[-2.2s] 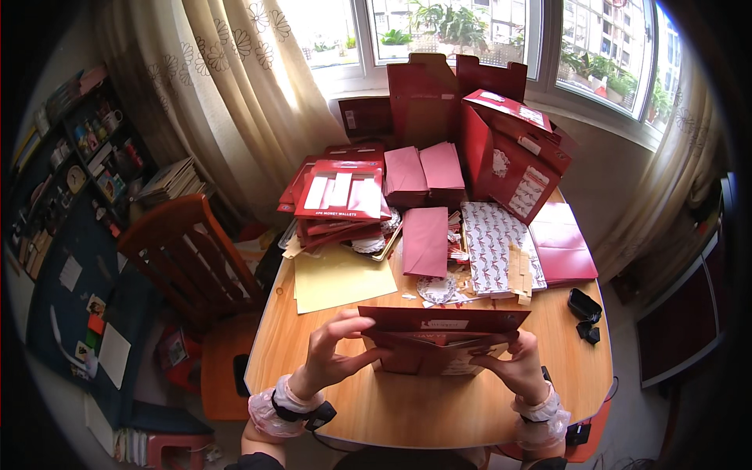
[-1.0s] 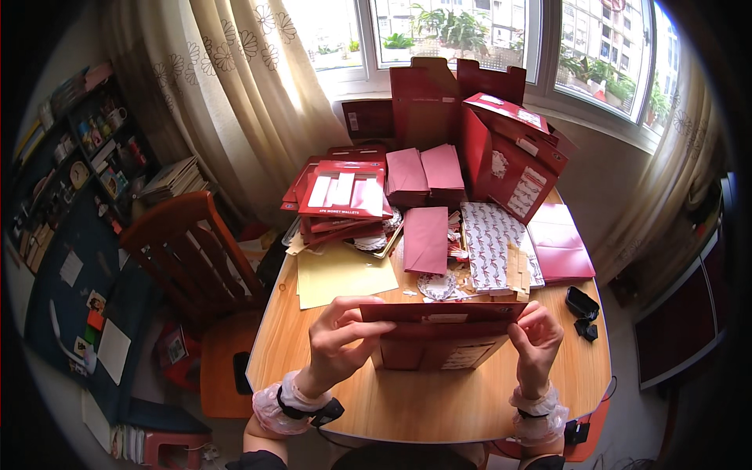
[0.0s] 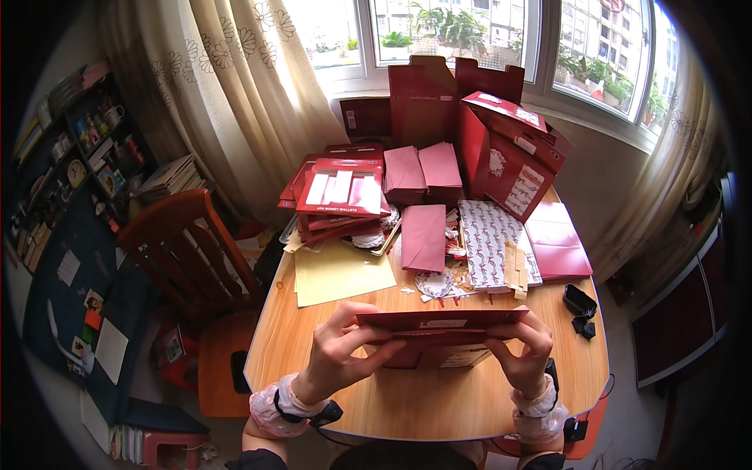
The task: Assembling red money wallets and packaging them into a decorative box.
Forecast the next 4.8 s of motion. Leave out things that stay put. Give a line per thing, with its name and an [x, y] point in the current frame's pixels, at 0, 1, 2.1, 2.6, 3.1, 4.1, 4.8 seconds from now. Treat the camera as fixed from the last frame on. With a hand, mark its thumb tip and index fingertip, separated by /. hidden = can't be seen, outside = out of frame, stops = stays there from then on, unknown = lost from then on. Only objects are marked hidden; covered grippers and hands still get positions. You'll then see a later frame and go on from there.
left hand: [397, 340]/[389, 332] [403, 350]/[403, 335] [397, 333]/[399, 321] [395, 331]/[402, 321] [394, 333]/[394, 322] [388, 326]/[374, 314] [407, 330]/[401, 293]

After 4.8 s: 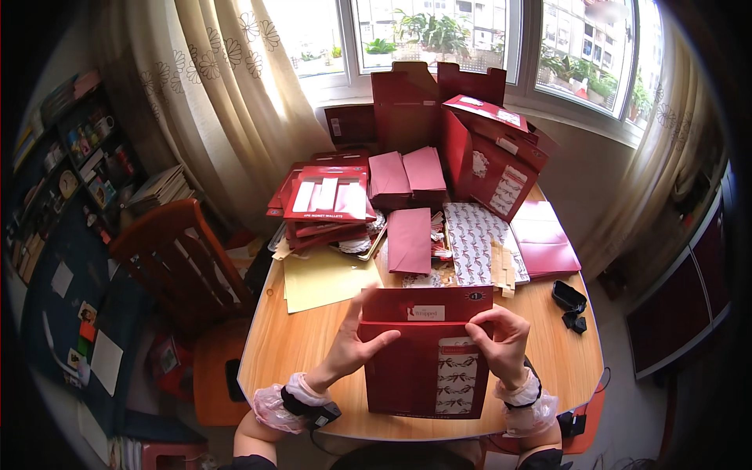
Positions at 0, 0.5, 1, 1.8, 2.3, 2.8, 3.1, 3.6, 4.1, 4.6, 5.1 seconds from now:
red money wallet box with windows: [427, 352] [419, 356] [412, 363] [408, 365] [412, 362] [410, 361] [411, 363] [413, 362] [403, 361] stops
left hand: [395, 330]/[388, 294] [386, 329]/[390, 322] [385, 328]/[387, 324] [386, 333]/[375, 323] [410, 366]/[426, 345] [408, 367]/[423, 345] [407, 368]/[423, 348] [407, 367]/[424, 346] [399, 365]/[416, 345] [395, 346]/[405, 335] [390, 335]/[399, 329]
right hand: [469, 326]/[472, 323] [458, 339]/[466, 307] [457, 334]/[467, 301] [446, 333]/[458, 307] [451, 327]/[461, 309] [422, 369]/[427, 362] [423, 368]/[425, 363] [442, 343]/[442, 339] [439, 343]/[438, 338] [522, 287]/[522, 284] [516, 292]/[518, 285]

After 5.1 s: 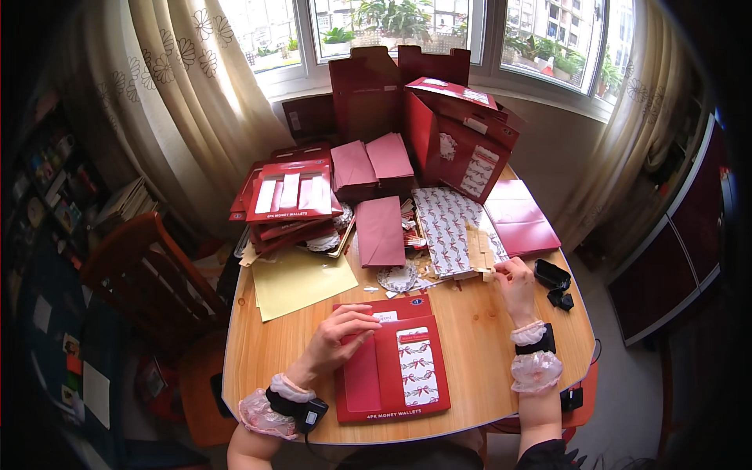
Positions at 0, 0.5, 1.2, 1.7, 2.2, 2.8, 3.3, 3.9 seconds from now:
right hand: [496, 274]/[497, 267] [494, 271]/[494, 266] [489, 271]/[494, 268] [493, 268]/[497, 265] [492, 264]/[493, 263] [493, 257]/[492, 261] [501, 251]/[499, 257] [493, 257]/[494, 259]

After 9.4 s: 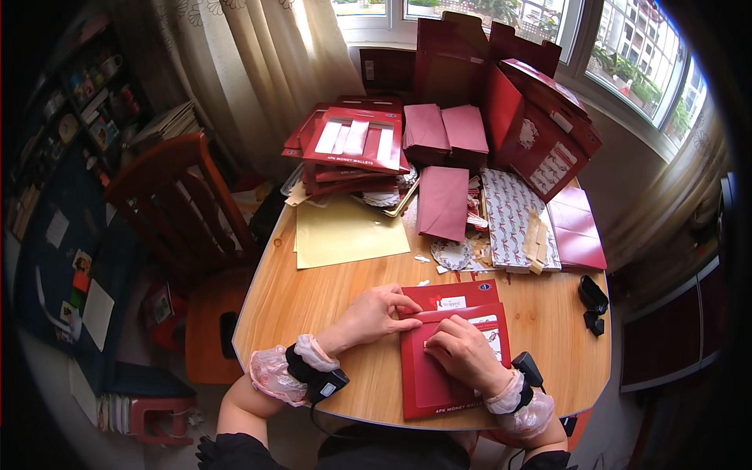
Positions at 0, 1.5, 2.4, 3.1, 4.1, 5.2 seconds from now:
right hand: [430, 351]/[434, 347] [428, 348]/[431, 343] [523, 276]/[524, 280] [487, 252]/[487, 248] [481, 246]/[486, 234] [475, 269]/[479, 265]

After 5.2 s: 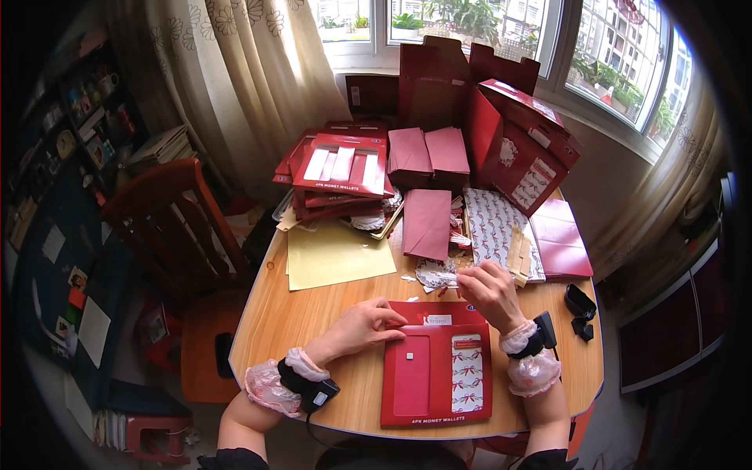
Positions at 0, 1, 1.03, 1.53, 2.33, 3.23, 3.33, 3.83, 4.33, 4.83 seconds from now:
round white floral gift tag: [439, 277] [430, 329] [433, 322] [415, 338] [422, 351] [418, 359] stops
left hand: [402, 333]/[404, 323] [412, 327]/[418, 317] [412, 327]/[418, 317] [406, 322]/[417, 301] [415, 342]/[421, 316] [414, 346]/[420, 328] [415, 345]/[419, 328] [400, 311]/[400, 307] [401, 344]/[391, 314] [402, 339]/[392, 318]
right hand: [461, 286]/[463, 282] [447, 334]/[447, 309] [447, 334]/[448, 307] [439, 351]/[451, 301] [423, 377]/[422, 324] [424, 382]/[418, 337] [424, 383]/[417, 339] [426, 383]/[412, 347] [423, 382]/[406, 353] [425, 383]/[406, 357]

